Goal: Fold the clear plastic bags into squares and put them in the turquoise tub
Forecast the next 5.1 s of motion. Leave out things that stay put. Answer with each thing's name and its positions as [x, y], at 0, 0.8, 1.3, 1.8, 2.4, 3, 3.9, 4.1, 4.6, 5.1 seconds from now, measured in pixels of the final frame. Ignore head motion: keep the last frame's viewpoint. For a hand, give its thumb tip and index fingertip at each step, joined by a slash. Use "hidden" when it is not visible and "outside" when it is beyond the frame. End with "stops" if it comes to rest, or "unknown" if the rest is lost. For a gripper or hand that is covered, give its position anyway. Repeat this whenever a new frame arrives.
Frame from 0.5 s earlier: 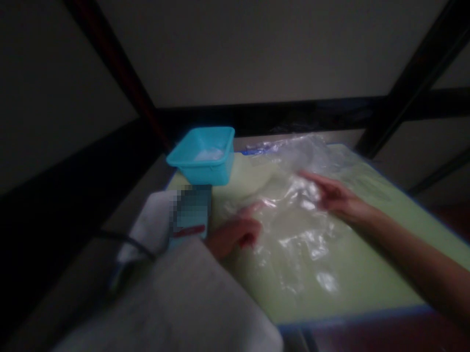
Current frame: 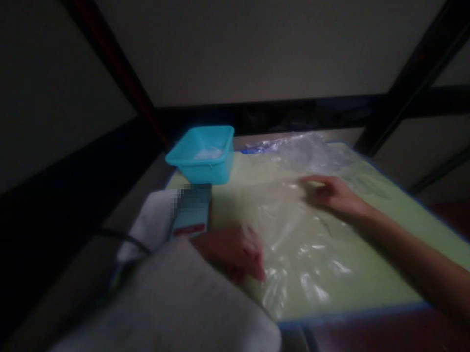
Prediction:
clear plastic bag: [290, 240] [294, 249] [293, 247] [289, 235] [280, 232] [277, 234] [280, 233] [279, 233] [281, 231] [281, 230]
left hand: [262, 272]/[260, 251] [279, 226]/[277, 203] [279, 226]/[267, 200] [282, 232]/[281, 212] [270, 222]/[264, 202] [266, 216]/[261, 197] [257, 207]/[256, 191] stops
right hand: [310, 200]/[299, 182] [282, 225]/[269, 201] [287, 226]/[286, 197] [288, 210]/[293, 189] [299, 219]/[286, 209] [296, 208]/[286, 199] [293, 192]/[287, 185] [267, 202]/[262, 187] [269, 205]/[266, 188] [300, 195]/[295, 179]

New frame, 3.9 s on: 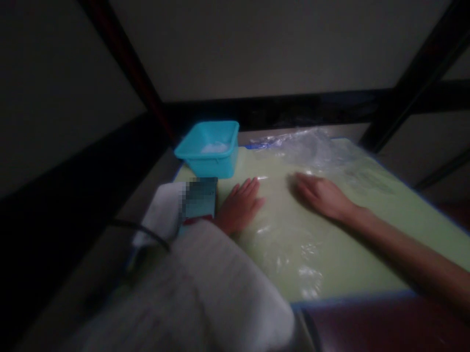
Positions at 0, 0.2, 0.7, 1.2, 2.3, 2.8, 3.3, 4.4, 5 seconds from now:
clear plastic bag: [283, 225] [282, 224] [284, 223] [284, 222] [277, 219] [277, 218] [278, 215] [276, 208] [275, 206]
left hand: [261, 200]/[260, 185] [264, 199]/[262, 183] [265, 201]/[262, 185] [264, 198]/[263, 182] [262, 211]/[250, 193] [263, 216]/[247, 193] [261, 216]/[247, 194] [275, 250]/[260, 211] [274, 262]/[251, 209]
right hand: [297, 186]/[291, 179] [271, 195]/[266, 181] [273, 198]/[269, 182] [303, 189]/[298, 173] [263, 206]/[255, 186] [263, 209]/[255, 193] [306, 197]/[297, 182] [304, 199]/[300, 180] [308, 197]/[303, 178]

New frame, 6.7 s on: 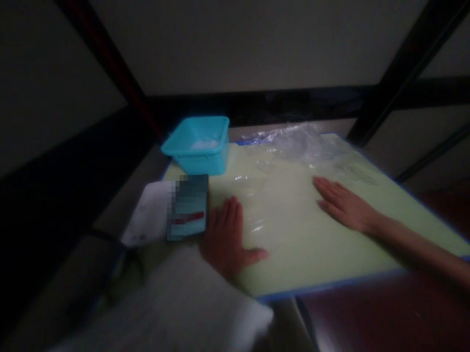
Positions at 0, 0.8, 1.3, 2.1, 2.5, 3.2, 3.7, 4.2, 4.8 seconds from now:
left hand: [263, 253]/[240, 206] [281, 235]/[258, 198] [280, 240]/[257, 200] [268, 206]/[252, 182] [260, 199]/[244, 184] [260, 200]/[244, 183] [260, 197]/[245, 178] [252, 189]/[245, 169] [261, 196]/[262, 173]

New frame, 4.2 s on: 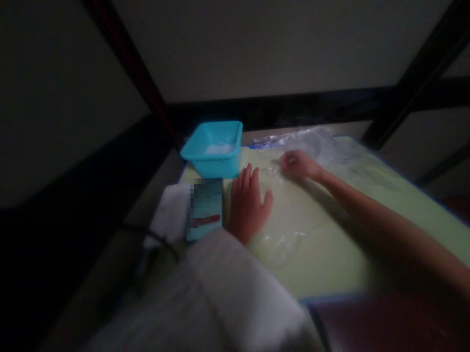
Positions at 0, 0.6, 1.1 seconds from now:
clear plastic bag: [283, 208] [285, 215] [286, 218]
left hand: [267, 192]/[260, 172] [275, 200]/[276, 177] [280, 209]/[287, 193]
right hand: [285, 171]/[284, 168] [290, 191]/[279, 171] [308, 200]/[295, 191]

